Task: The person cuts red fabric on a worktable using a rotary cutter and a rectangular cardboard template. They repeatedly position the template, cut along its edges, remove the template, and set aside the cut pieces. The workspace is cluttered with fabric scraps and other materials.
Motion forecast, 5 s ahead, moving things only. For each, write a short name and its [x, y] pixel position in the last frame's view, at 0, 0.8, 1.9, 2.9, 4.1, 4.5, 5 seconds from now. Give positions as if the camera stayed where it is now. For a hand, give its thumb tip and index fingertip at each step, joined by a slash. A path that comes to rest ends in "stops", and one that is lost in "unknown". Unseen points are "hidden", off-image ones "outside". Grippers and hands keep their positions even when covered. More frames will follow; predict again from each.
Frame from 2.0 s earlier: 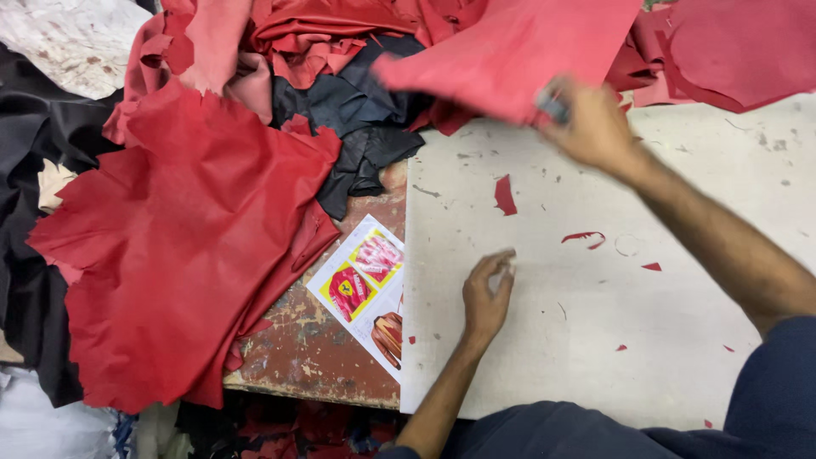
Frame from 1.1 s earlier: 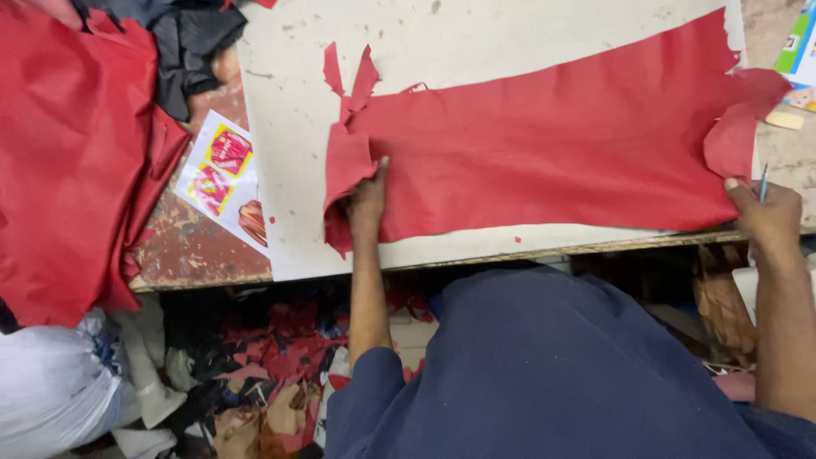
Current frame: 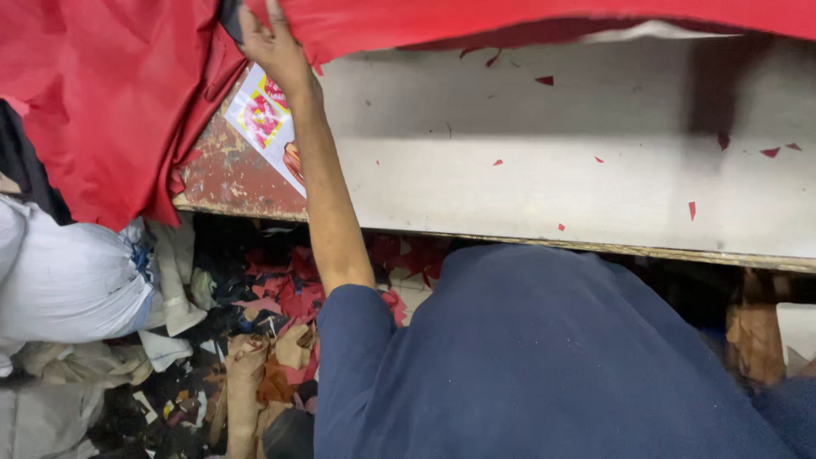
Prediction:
long red leather sheet: [548, 18] [575, 122] [565, 133] [588, 118] stops
printed cardboard template: outside outside outside outside outside [786, 124] [649, 167]
blue-handled cutter: hidden [774, 200] outside hidden outside [762, 215] [756, 246]
left hand: outside [328, 161]/[314, 154] [784, 245]/[813, 185] [392, 147]/[348, 132] [387, 149]/[346, 134] [566, 200]/[580, 182] [558, 174]/[555, 172]
right hand: [775, 171]/[796, 156] [781, 212]/[787, 182] [807, 209]/outside outside outside [742, 193]/[755, 181] [722, 234]/[727, 223]

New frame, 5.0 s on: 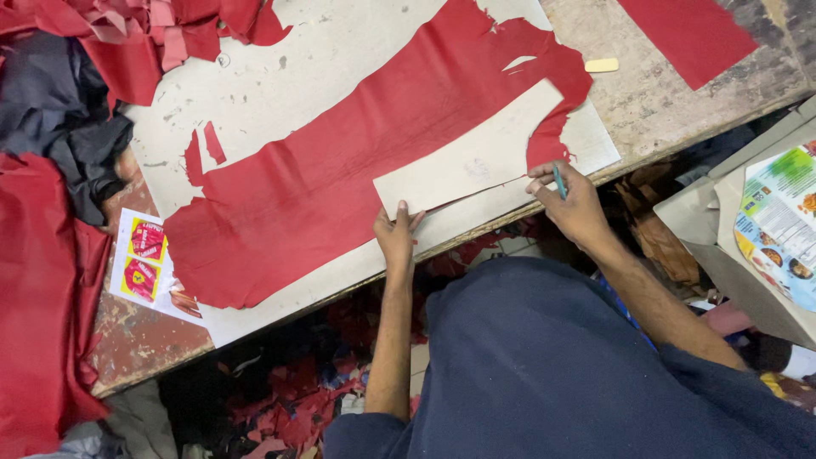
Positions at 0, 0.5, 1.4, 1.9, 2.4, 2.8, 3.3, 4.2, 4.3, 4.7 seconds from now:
long red leather sheet: [370, 166] [370, 166] [370, 166] [370, 166] [370, 166] [370, 166] [370, 166] [370, 166] [372, 152] [387, 164]
printed cardboard template: [474, 159] [473, 163] [479, 158] [477, 160] [477, 156] [452, 156] [424, 124] [428, 81] [380, 70] [322, 97]
blue-handled cutter: [560, 182] [650, 13] [622, 34] [609, 45] [600, 159] [580, 180] [568, 160] [573, 145] [584, 152] [611, 149]
left hand: [401, 201]/[405, 200] [414, 214]/[377, 198] [425, 178]/[414, 166] [431, 203]/[419, 185] [425, 212]/[402, 176] [372, 190]/[373, 163] [385, 182]/[365, 147] [384, 137]/[361, 105] [354, 131]/[326, 104] [407, 162]/[384, 125]
right hand: [531, 185]/[532, 175] [643, 18]/outside unknown

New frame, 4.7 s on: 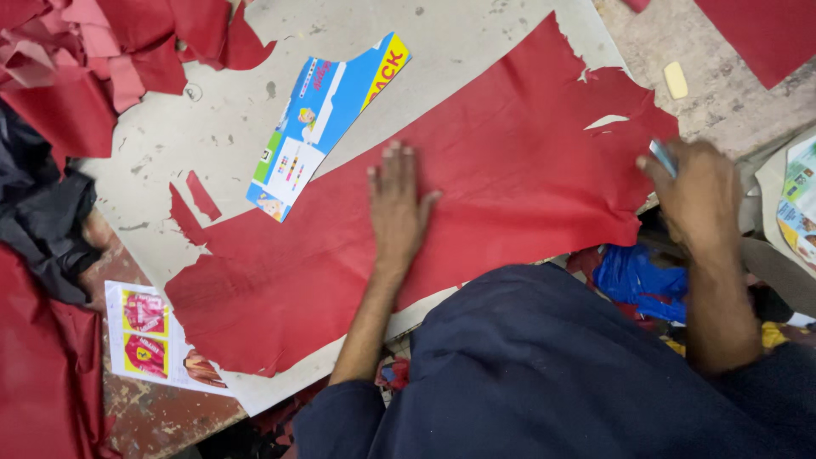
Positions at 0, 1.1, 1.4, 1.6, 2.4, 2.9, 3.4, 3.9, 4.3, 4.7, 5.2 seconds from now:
printed cardboard template: [319, 121] [319, 121] [319, 121] [319, 121] [326, 109] [318, 108] [278, 95] [445, 144] [452, 130] [469, 122] [468, 119]
blue-handled cutter: [664, 158] [676, 105] [764, 119] outside [613, 167] [637, 172] [536, 175] [581, 100] [547, 137] [558, 131] [558, 124]
small red leather scrap: hidden [650, 112] outside [773, 166] [733, 180] stops
left hand: [430, 188]/[400, 150] [572, 140]/[551, 76] [586, 133]/[559, 59] [636, 186]/[613, 103] [317, 125]/[269, 101] [339, 127]/[262, 96] [281, 107]/[280, 107] [471, 206]/[464, 192] [362, 199]/[360, 172] [369, 183]/[373, 158] [370, 180]/[371, 156]
right hand: [639, 170]/[659, 158] [666, 114]/[674, 112] outside [805, 133]/outside [598, 166]/[616, 125] [621, 167]/[640, 128] [514, 184]/[505, 154] [562, 99]/[566, 97] [543, 138]/[535, 112] [556, 134]/[551, 98] [554, 126]/[552, 96]

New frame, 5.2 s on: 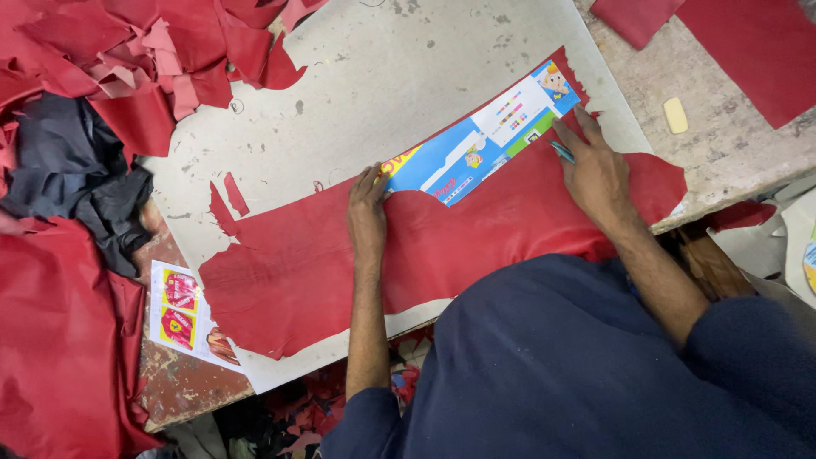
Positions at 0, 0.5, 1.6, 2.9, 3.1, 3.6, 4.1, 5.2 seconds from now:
blue-handled cutter: [562, 152] [639, 147] [571, 83] [584, 102] [580, 108] [578, 107] [460, 129] [558, 59]
left hand: [384, 192]/[387, 170] [385, 193]/[388, 173] [544, 130]/[541, 80] [378, 189]/[382, 170] [376, 196]/[381, 175] [375, 198]/[380, 176] [456, 174]/[395, 170] [465, 179]/[399, 170]
right hand: [558, 154]/[558, 125] [642, 160]/[638, 134] [575, 86]/[568, 69] [573, 118]/[578, 88] [571, 122]/[574, 97] [567, 123]/[577, 90] [484, 133]/[461, 124] [566, 66]/[545, 61]

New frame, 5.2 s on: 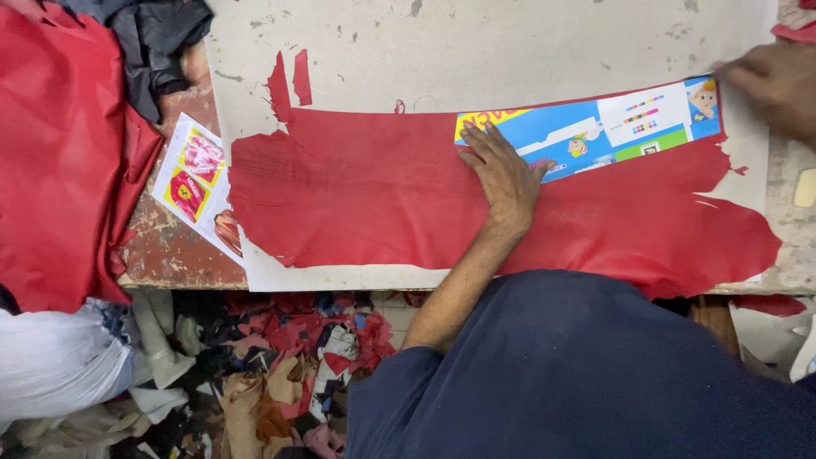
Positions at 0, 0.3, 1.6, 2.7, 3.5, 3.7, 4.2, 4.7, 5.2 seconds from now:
printed cardboard template: [584, 131] [574, 131] [596, 141] [598, 140] [579, 140] [576, 140] [577, 137] outside outside
blue-handled cutter: [711, 75] [656, 82] [474, 163] [551, 203] [574, 180] [636, 162] [761, 125] [702, 113] outside
shaped red leather panel: hidden hidden hidden hidden hidden hidden hidden [566, 124] [804, 47]
left hand: [547, 161]/[485, 124] [552, 151]/[488, 114] [575, 120]/[580, 121] [552, 115]/[595, 124] [509, 122]/[563, 141] [498, 116]/[557, 139] [492, 116]/[552, 132] [531, 43]/[555, 11] [633, 97]/[646, 61]
right hand: [715, 87]/[696, 72] [679, 92]/[668, 85] [477, 186]/[478, 166] [557, 221]/[555, 204] [594, 191]/[566, 180] [671, 185]/[635, 162] [788, 136]/[753, 123] [684, 128]/[720, 116] outside

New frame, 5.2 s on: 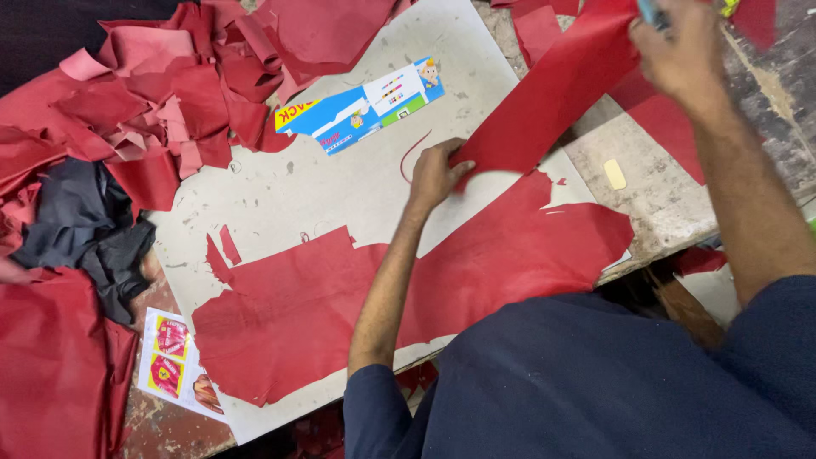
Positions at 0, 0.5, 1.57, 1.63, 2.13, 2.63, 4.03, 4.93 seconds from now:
long red leather sheet: [414, 287] [414, 287] [414, 287] [414, 287] [414, 287] [414, 287] [404, 283] [352, 272]
blue-handled cutter: [650, 13] outside [679, 108] [694, 96] [666, 124] [635, 155] [555, 159] [602, 193]
shaped red leather panel: [555, 89] outside [663, 52] [659, 48] [620, 107] hidden hidden hidden
folded pinkish-red leather piece: [563, 105] [563, 105] [593, 109] [594, 115] [583, 166] hidden hidden hidden
left hand: [473, 161]/[468, 135] [601, 56]/[575, 22] [606, 133]/[601, 106] [609, 132]/[608, 105] [631, 63]/[642, 39] unknown
right hand: [641, 33]/[648, 40] outside [658, 105]/[668, 90] [669, 95]/[679, 80] [689, 51]/[675, 55] [613, 149]/[625, 120] [561, 169]/[562, 164] [597, 198]/[591, 175]

